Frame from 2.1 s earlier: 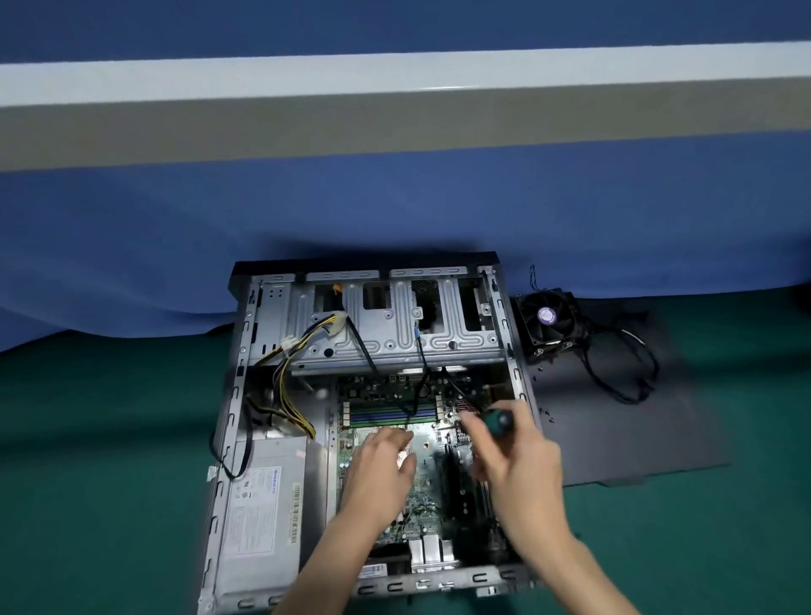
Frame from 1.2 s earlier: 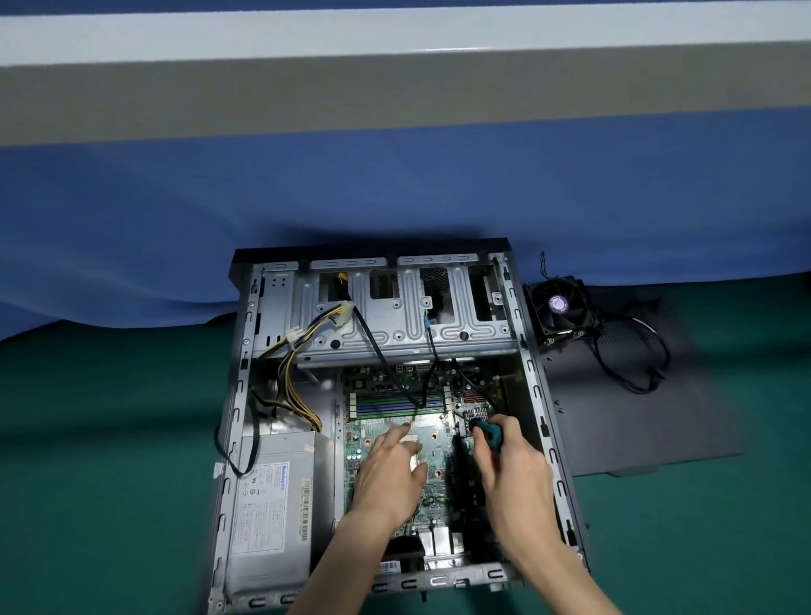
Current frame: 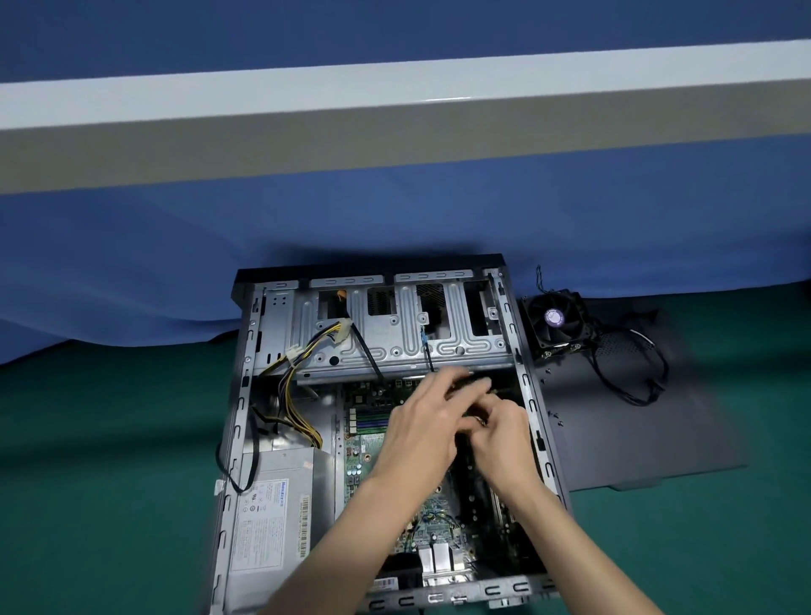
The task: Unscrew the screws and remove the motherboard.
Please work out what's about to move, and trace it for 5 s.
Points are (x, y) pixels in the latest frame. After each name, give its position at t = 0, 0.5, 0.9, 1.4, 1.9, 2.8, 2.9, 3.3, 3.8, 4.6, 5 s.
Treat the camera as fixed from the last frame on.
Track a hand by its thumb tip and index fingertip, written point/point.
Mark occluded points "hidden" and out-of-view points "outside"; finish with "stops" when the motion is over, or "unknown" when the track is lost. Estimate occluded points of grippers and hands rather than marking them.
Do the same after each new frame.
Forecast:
teal-handled screwdriver: hidden (459, 411) (453, 404) (452, 407) (452, 411) (441, 416) (440, 416) (428, 426) (398, 435) (390, 439) (390, 439)
left hand: (456, 421)/(476, 386) (455, 417)/(470, 396) (471, 409)/(450, 393) (435, 433)/(478, 393) (448, 428)/(454, 404) (441, 439)/(457, 408) (466, 418)/(438, 401) (446, 418)/(424, 412) (404, 421)/(384, 431) (401, 432)/(380, 443) (402, 431)/(380, 438)
right hand: (477, 426)/(451, 400) (459, 423)/(449, 397) (456, 430)/(445, 400) (466, 424)/(449, 401) (447, 428)/(438, 406) (450, 432)/(435, 406) (457, 441)/(436, 412) (482, 448)/(467, 412) (466, 431)/(464, 427) (468, 436)/(455, 430) (459, 432)/(447, 433)

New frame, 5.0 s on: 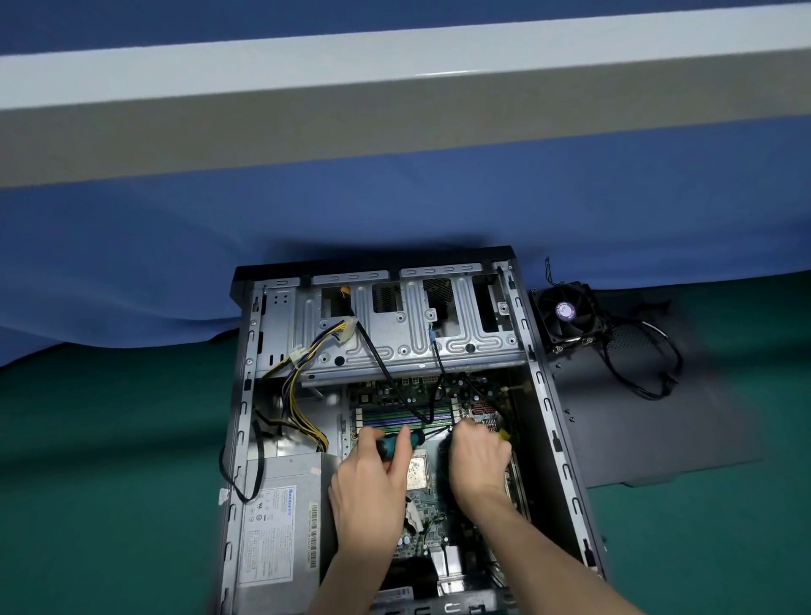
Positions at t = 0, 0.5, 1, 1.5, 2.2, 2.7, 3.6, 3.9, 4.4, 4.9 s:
teal-handled screwdriver: (400, 441) (400, 441) (400, 442) (397, 441) (400, 441) (401, 442) (404, 441) (404, 442) (405, 441) (417, 443)
left hand: (412, 433)/(390, 441) (412, 438)/(392, 446) (412, 432)/(391, 440) (406, 430)/(389, 440) (410, 432)/(390, 440) (411, 432)/(393, 440) (412, 431)/(395, 439) (414, 433)/(395, 439) (415, 434)/(397, 441) (429, 438)/(408, 436)
right hand: (469, 431)/(457, 432) (469, 436)/(469, 434) (473, 442)/(457, 441) (485, 440)/(473, 430) (485, 422)/(464, 410) (489, 437)/(466, 409) (498, 428)/(483, 435) (481, 418)/(464, 415) (489, 430)/(479, 434) (591, 411)/(588, 412)

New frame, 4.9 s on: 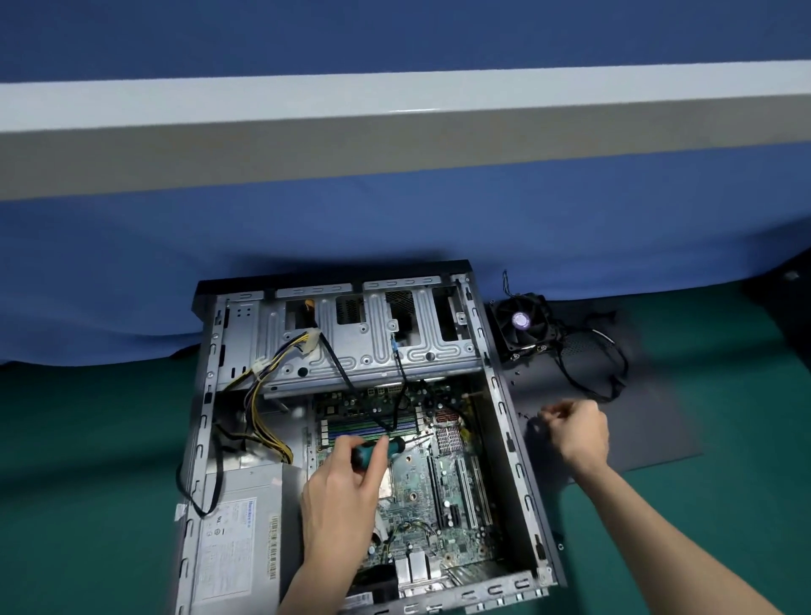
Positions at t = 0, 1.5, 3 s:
teal-handled screwdriver: (378, 450) (363, 444) (438, 444)
left hand: (388, 444)/(369, 444) (369, 436)/(359, 431) (421, 468)/(447, 423)
right hand: (545, 415)/(543, 415) (424, 448)/(419, 415) (439, 448)/(441, 432)

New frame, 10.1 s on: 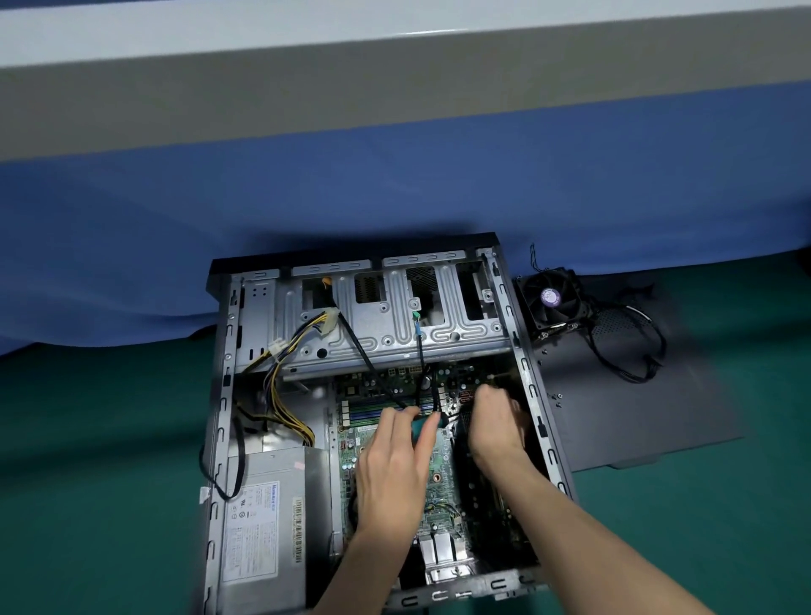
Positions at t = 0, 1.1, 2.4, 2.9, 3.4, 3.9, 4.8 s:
teal-handled screwdriver: (428, 424) (430, 427) (469, 436) (472, 409) (475, 399) (475, 399) (466, 376)
left hand: (435, 420)/(419, 414) (439, 426)/(425, 416) (436, 426)/(439, 414) (431, 425)/(437, 424) (413, 404)/(426, 359) (432, 386)/(435, 357) (443, 389)/(449, 376)
right hand: (488, 415)/(478, 408) (555, 352)/(555, 349) (446, 419)/(451, 407) (462, 414)/(471, 393) (455, 388)/(467, 394) (455, 388)/(468, 396) (445, 364)/(461, 378)

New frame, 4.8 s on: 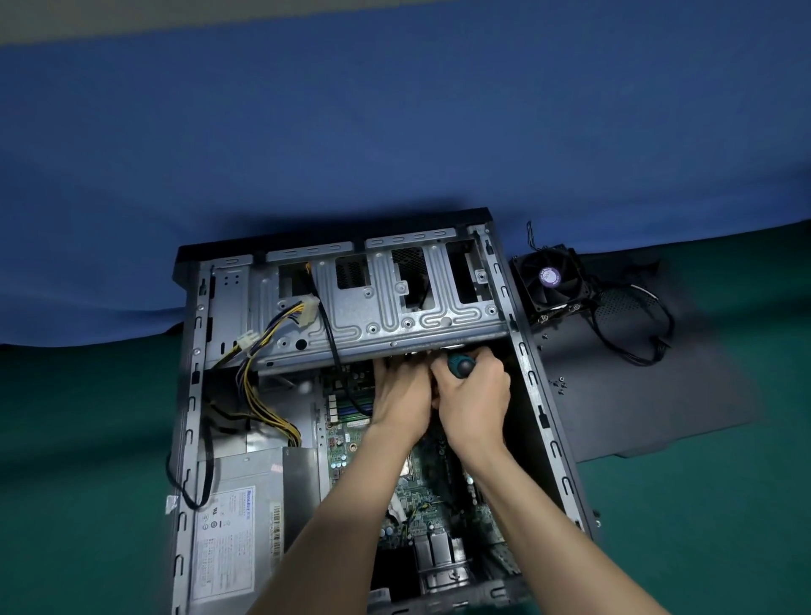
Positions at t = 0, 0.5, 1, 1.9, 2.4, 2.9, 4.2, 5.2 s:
teal-handled screwdriver: (460, 364) (456, 360) (454, 356) (450, 358) (440, 363) (442, 361) (438, 367) (441, 367)
left hand: (436, 379)/(443, 365) (429, 377)/(435, 365) (440, 383)/(437, 350) (436, 377)/(436, 353) (419, 383)/(445, 363) (422, 381)/(428, 361) (424, 374)/(440, 360) (420, 383)/(442, 359)
right hand: (437, 352)/(454, 367) (445, 366)/(458, 366) (458, 368)/(460, 362) (458, 371)/(457, 348) (435, 367)/(448, 352) (442, 367)/(446, 344) (444, 378)/(440, 354) (444, 374)/(445, 351)

